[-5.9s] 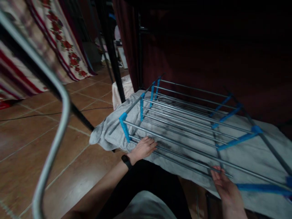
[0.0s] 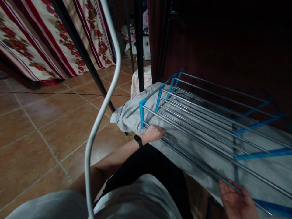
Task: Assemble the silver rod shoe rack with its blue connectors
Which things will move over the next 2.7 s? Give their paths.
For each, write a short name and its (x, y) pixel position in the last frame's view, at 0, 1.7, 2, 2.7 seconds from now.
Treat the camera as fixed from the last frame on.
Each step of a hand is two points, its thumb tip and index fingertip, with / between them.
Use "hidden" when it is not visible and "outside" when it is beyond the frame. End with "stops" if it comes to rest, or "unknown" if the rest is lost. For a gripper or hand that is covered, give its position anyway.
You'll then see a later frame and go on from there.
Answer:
silver rod shoe rack with blue connectors: (205, 122) (205, 122) (205, 122) (210, 117)
silver metal rod: (194, 161) (191, 150) (190, 149) (195, 151)
left hand: (165, 135)/(161, 136) (183, 149)/(188, 147) (247, 183)/(252, 179) (255, 200)/(252, 196)
right hand: (240, 187)/(236, 185) (250, 184)/(240, 182) (250, 187)/(243, 184) (246, 186)/(249, 189)

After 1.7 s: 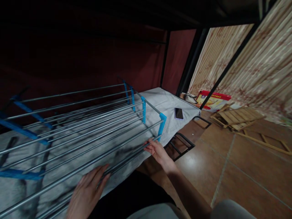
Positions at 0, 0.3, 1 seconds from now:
silver rod shoe rack with blue connectors: (94, 127) (94, 127) (103, 125)
left hand: (106, 178)/(110, 167) (148, 142)/(148, 136) (160, 138)/(159, 138)

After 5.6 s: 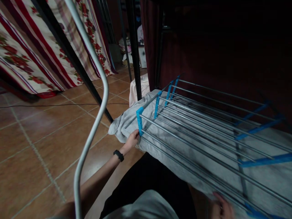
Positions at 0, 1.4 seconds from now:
left hand: (140, 137)/(143, 133) (143, 140)/(146, 139)

